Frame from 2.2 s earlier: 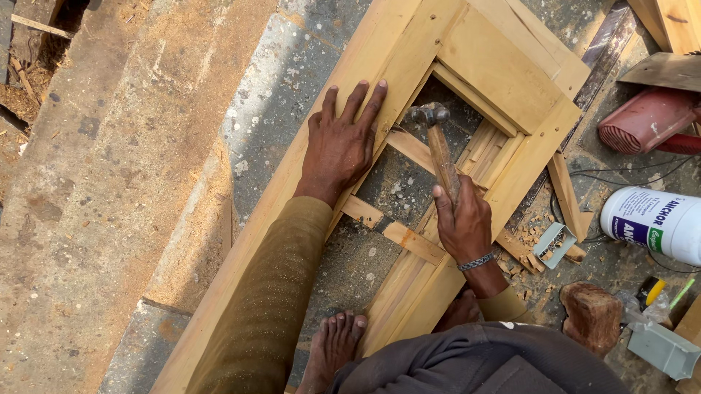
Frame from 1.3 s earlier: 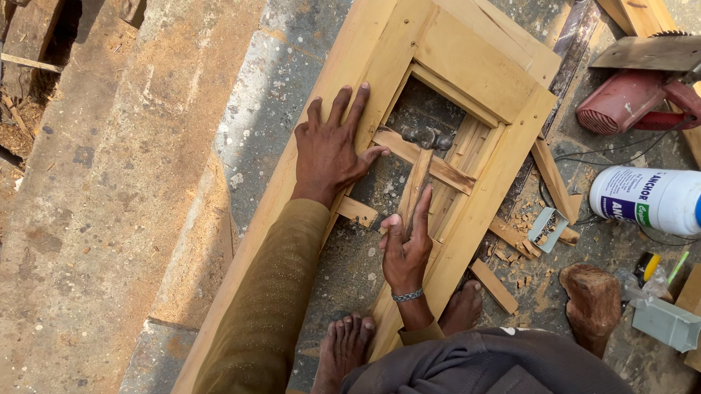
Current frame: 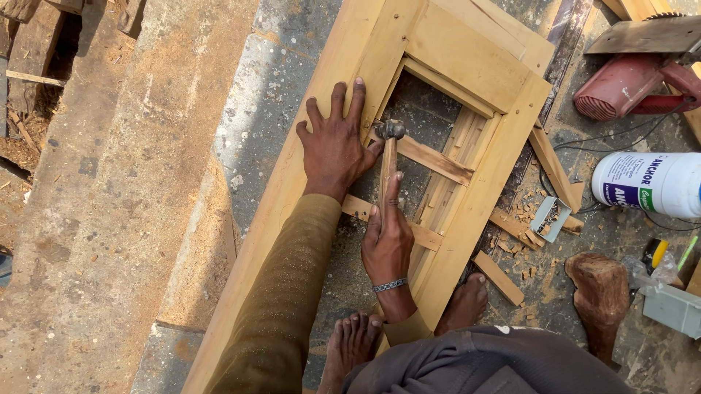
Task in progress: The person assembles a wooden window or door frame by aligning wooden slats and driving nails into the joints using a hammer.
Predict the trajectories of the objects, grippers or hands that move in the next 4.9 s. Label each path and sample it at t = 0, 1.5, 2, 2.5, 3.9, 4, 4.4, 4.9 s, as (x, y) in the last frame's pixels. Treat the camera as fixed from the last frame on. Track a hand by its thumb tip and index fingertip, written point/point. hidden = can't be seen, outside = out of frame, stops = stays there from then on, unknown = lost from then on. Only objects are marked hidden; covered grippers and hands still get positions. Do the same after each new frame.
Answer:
ball-peen hammer with wooden handle: (389, 164) (420, 176) (388, 179) (389, 178) (415, 167) (414, 168) (420, 178) (411, 162)
left hand: (391, 144)/(357, 79) (390, 147)/(360, 81) (363, 122)/(372, 78) (362, 122)/(371, 78) (356, 126)/(368, 86) (356, 125)/(368, 85) (358, 133)/(366, 85) (365, 145)/(362, 83)
right hand: (381, 202)/(411, 170) (397, 207)/(432, 185) (364, 191)/(388, 178) (375, 195)/(399, 183) (458, 187)/(435, 162) (456, 188)/(434, 164) (435, 212)/(443, 174) (403, 209)/(429, 177)

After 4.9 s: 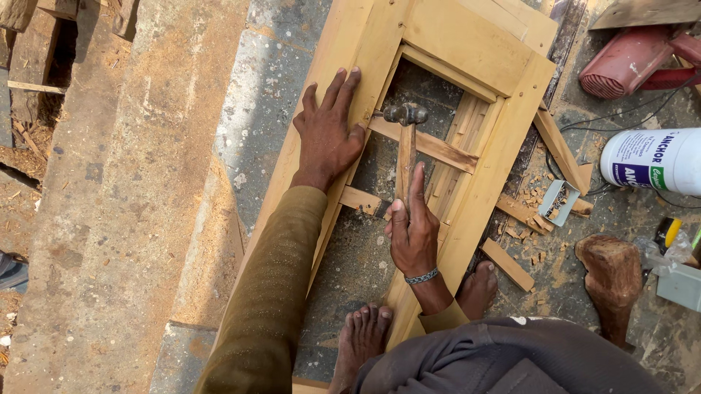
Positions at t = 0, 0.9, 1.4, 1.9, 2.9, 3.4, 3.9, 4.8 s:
ball-peen hammer with wooden handle: (406, 151) (408, 152) (398, 151) (414, 137) (393, 148) (413, 133) (432, 142) (387, 141)
right hand: (398, 199)/(425, 165) (394, 197)/(421, 164) (390, 191)/(414, 158) (402, 190)/(428, 157) (389, 191)/(411, 154) (401, 190)/(427, 158) (403, 188)/(429, 157) (386, 184)/(406, 147)

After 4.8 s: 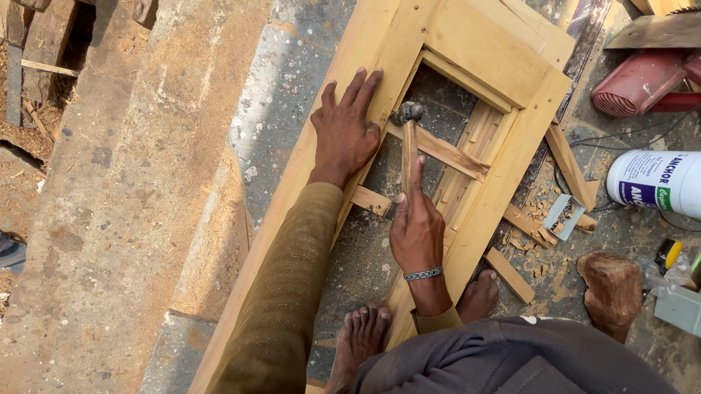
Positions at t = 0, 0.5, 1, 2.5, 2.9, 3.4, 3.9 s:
ball-peen hammer with wooden handle: (410, 148) (445, 130) (440, 141) (413, 141) (420, 146) outside outside
left hand: (374, 131)/(381, 70) (375, 128)/(382, 67) (374, 131)/(382, 71) (373, 126)/(381, 68) (378, 112)/(379, 61) (367, 107)/(378, 78) (570, 124)/(561, 125)
right hand: (405, 191)/(429, 155) (433, 189)/(465, 153) (415, 193)/(440, 157) (409, 196)/(433, 154) (420, 187)/(441, 143) outside outside

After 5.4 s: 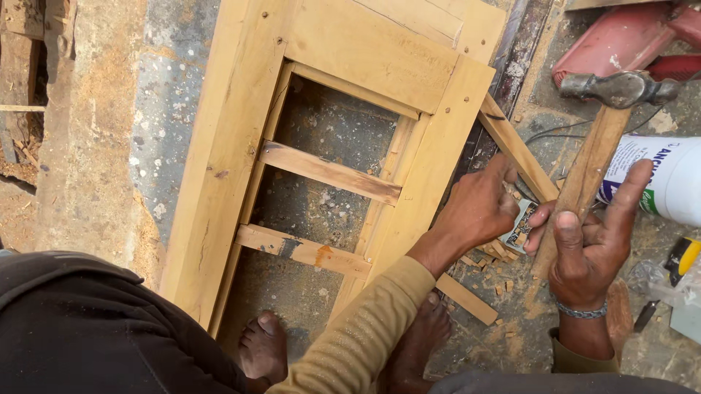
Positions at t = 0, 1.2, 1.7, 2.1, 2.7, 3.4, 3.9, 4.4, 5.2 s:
ball-peen hammer with wooden handle: (593, 159) (463, 209) (448, 235) (441, 233) (437, 232) (435, 234) (490, 222) (509, 119) (467, 113)
wooden window frame with cross slats: (303, 251) (303, 251) (303, 251) (303, 251) (303, 251) (303, 251) (303, 251) (303, 251) (307, 207)
left hand: (508, 198)/(506, 174) (390, 188)/(393, 167) (391, 193)/(397, 168) (392, 192)/(395, 165) (393, 195)/(390, 162) (393, 198)/(389, 160) (385, 194)/(384, 152) outside (282, 111)/(225, 66)
right hand: (565, 209)/(637, 175) (462, 260)/(502, 209) (451, 282)/(471, 239) (445, 279)/(464, 237) (443, 278)/(459, 237) (449, 279)/(451, 239) (487, 270)/(510, 228) (479, 176)/(512, 163) (424, 148)/(451, 145)

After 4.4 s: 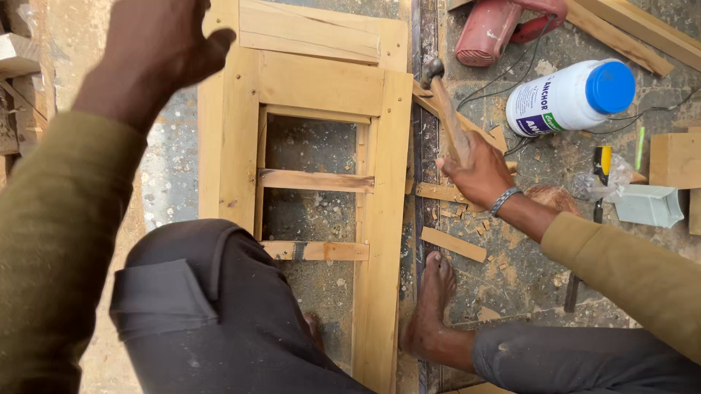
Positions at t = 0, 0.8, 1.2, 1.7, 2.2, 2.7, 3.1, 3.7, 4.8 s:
ball-peen hammer with wooden handle: (446, 113) (415, 118) (427, 114) (413, 105) (421, 110) (427, 114) (421, 133) (425, 164) (390, 224)
wooden window frame with cross slats: (314, 251) (307, 221) (318, 218) (308, 215) (306, 218) (316, 216) (318, 223) (315, 247) (309, 254)
left hand: (250, 48)/outside (268, 150)/(215, 126) (261, 150)/(209, 124) (251, 144)/(206, 123) (261, 149)/(215, 130) (264, 193)/(226, 163) (259, 203)/(225, 174) (254, 230)/(255, 196) (311, 225)/(299, 184)
right hand: (438, 161)/(460, 146) (390, 154)/(410, 147) (396, 152)/(421, 143) (386, 147)/(405, 137) (392, 148)/(411, 142) (397, 149)/(418, 147) (391, 158)/(419, 156) (405, 191)/(417, 188) (395, 256)/(407, 242)

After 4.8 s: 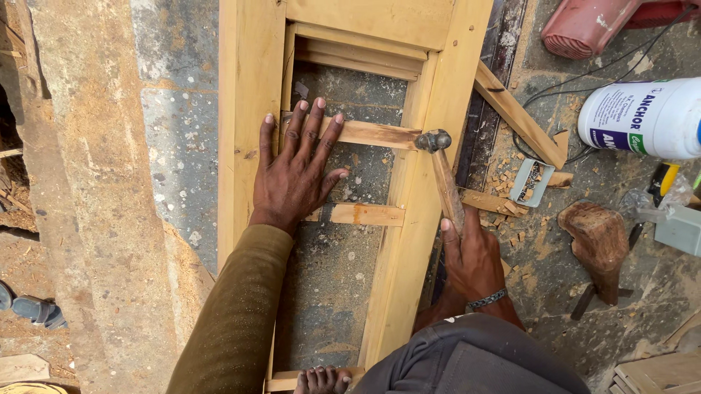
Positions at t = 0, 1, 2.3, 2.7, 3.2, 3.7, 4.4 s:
ball-peen hammer with wooden handle: (444, 178) (481, 177) (474, 182) (465, 178) (440, 179) (443, 175) (433, 182)
left hand: (350, 171)/(340, 116) (357, 175)/(344, 113) (361, 176)/(359, 121) stops
right hand: (446, 219)/(458, 201) (466, 220)/(467, 211) (457, 219)/(459, 212) (450, 219)/(462, 204) (431, 215)/(442, 208) (433, 216)/(432, 219) (421, 219)/(426, 221)

